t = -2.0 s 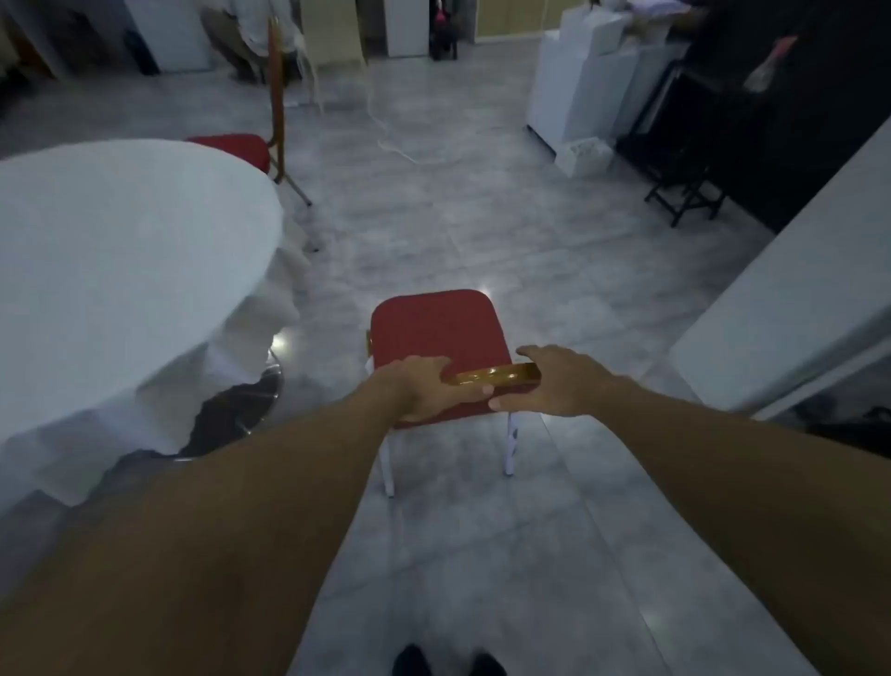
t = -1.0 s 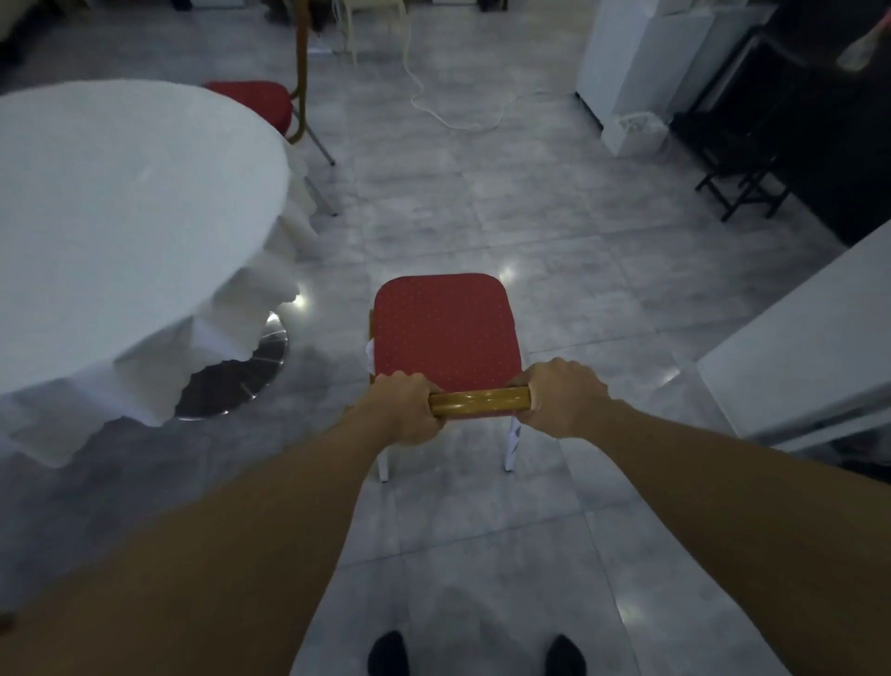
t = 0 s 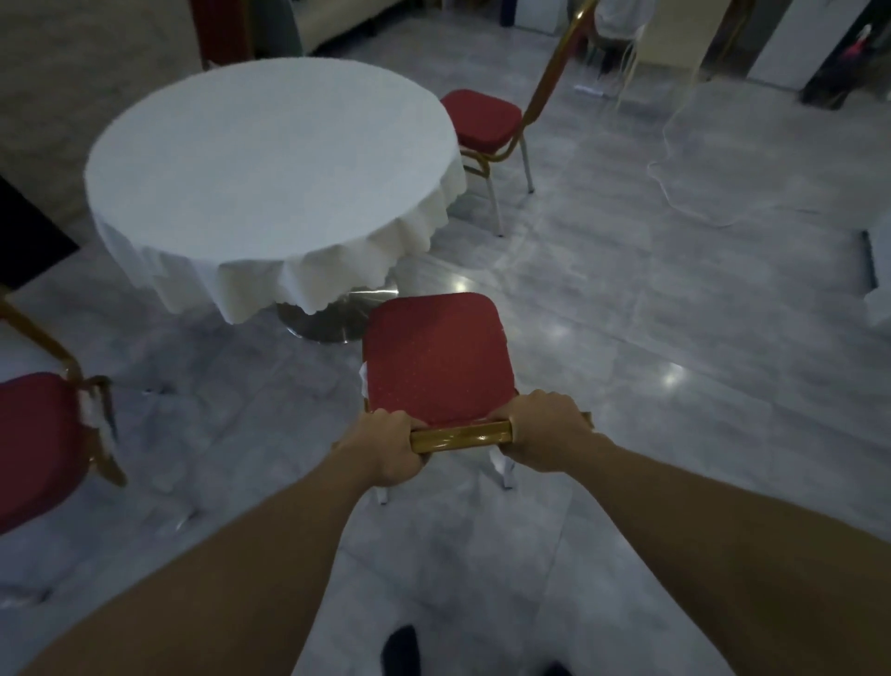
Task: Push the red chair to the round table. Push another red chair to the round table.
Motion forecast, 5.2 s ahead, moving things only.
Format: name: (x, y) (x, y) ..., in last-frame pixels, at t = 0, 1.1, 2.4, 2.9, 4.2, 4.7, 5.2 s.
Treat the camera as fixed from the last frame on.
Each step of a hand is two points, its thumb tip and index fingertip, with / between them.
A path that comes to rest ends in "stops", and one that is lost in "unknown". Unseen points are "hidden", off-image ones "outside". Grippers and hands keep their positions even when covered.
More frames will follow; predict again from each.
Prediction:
red chair with gold frame: (440, 383) (393, 339) (421, 293) stops
left hand: (429, 448)/(434, 452) (394, 324)/(415, 320) (556, 65)/(532, 75) (589, 12)/(569, 27) outside outside/(570, 2) (589, 17)/(592, 16)
right hand: (500, 432)/(491, 437) (463, 284)/(472, 283) (570, 40)/(568, 68) outside/(607, 17) outside outside (594, 17)/(580, 18)

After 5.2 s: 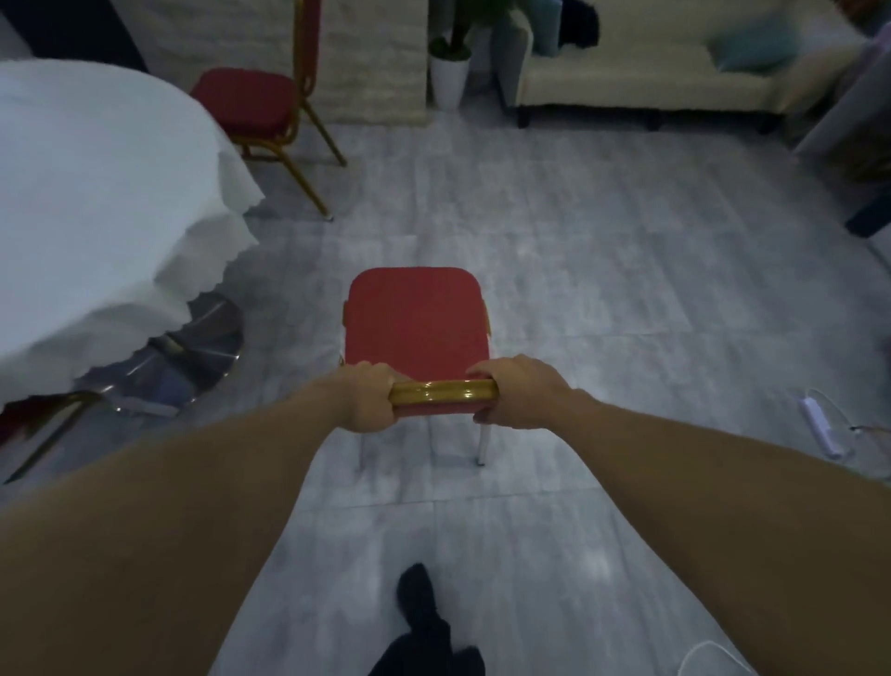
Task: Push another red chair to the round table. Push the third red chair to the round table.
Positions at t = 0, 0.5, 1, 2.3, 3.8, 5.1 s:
red chair with gold frame: (420, 348) (414, 347) (383, 344) (333, 321) (287, 262) (287, 262)
left hand: (395, 414)/(416, 417) (393, 402)/(422, 393) (439, 377)/(455, 369) (437, 269)/(429, 258) (310, 69)/(280, 92) outside
right hand: (476, 414)/(464, 383) (490, 378)/(473, 384) (507, 330)/(490, 339) (452, 213)/(444, 227) (310, 69)/(305, 87) outside

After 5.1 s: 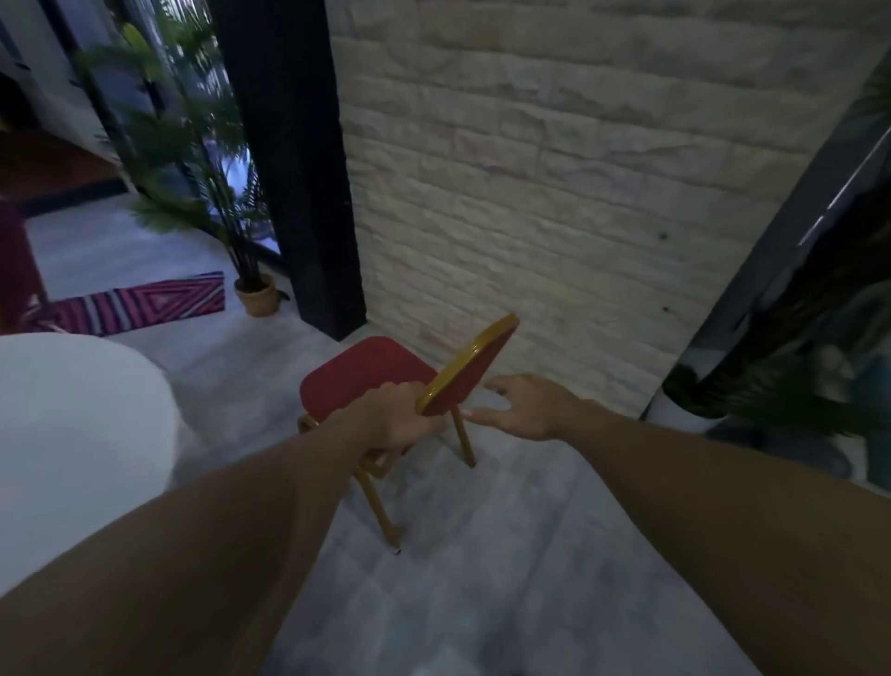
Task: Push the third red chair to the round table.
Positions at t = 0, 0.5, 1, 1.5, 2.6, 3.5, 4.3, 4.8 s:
red chair with gold frame and gold legs: (397, 390) (398, 387) (393, 396) (394, 394) (339, 384) (303, 354) (281, 325) (252, 338)
left hand: (453, 416)/(431, 395) (494, 360)/(461, 355) (471, 370)/(470, 364) (471, 362)/(472, 352) (422, 320)/(408, 312) (369, 272)/(348, 274) (329, 261)/(307, 263) (284, 274)/(261, 279)
right hand: (457, 411)/(485, 383) (518, 352)/(511, 322) (496, 353)/(474, 322) (497, 338)/(490, 346) (422, 296)/(421, 307) (349, 259)/(346, 273) (303, 251)/(307, 262) (260, 268)/(260, 282)

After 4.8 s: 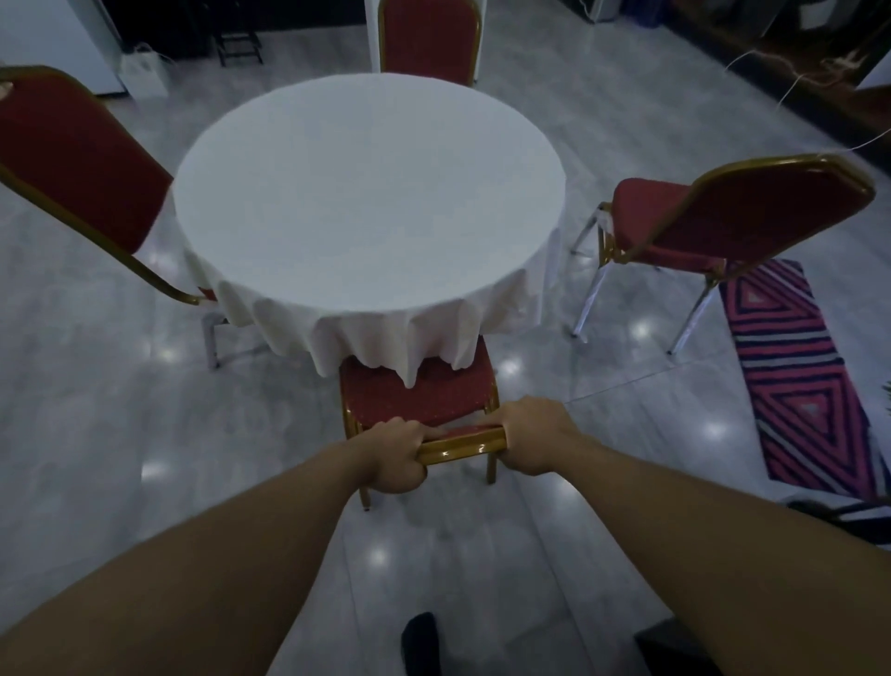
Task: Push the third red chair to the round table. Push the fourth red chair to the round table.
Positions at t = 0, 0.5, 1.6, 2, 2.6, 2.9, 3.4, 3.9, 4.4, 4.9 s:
red chair with gold frame and gold legs: (422, 411) (424, 402) (495, 385) stops
red chair with gold frame: (696, 226) (696, 226) (696, 226) (696, 226) (692, 226) (673, 232) (662, 220) (644, 203) (619, 198) (613, 209)
left hand: (418, 464)/(463, 434) (439, 454)/(460, 419) (737, 204)/(698, 185) (795, 169)/(769, 163) (814, 173)/(791, 156) (776, 182)/(773, 183) (779, 155)/(786, 163) (790, 137)/(784, 143) (777, 125)/(761, 126) (800, 127)/(780, 133)
right hand: (497, 443)/(464, 432) (493, 433)/(478, 420) (762, 193)/(754, 202) (833, 170)/(846, 166) (858, 180)/(869, 152) (828, 200)/(817, 183) (827, 173)/(798, 174) (820, 142)/(792, 148) (789, 126)/(769, 130) (782, 119)/(763, 126)

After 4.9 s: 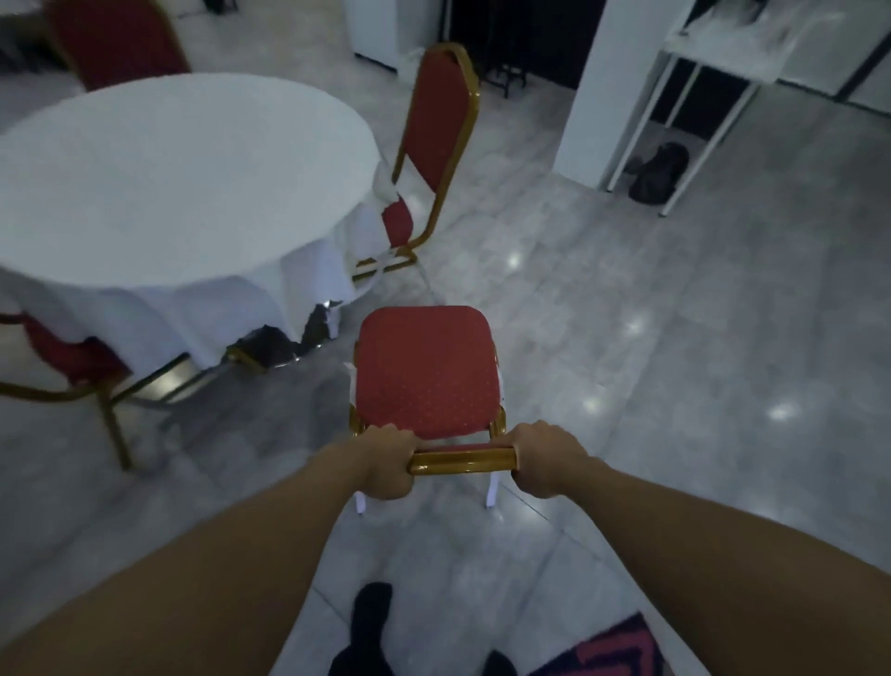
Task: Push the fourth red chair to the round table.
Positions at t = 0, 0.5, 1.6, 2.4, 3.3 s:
red chair with gold frame: (429, 394) (365, 467) (345, 434) (310, 347) (307, 341)
left hand: (401, 478)/(419, 465) (369, 618)/(405, 561) (349, 543)/(381, 494) (290, 361)/(321, 352) (312, 349)/(325, 338)
right hand: (515, 471)/(488, 452) (479, 520)/(448, 514) (440, 465)/(416, 466) (370, 320)/(351, 324) (367, 322)/(357, 321)

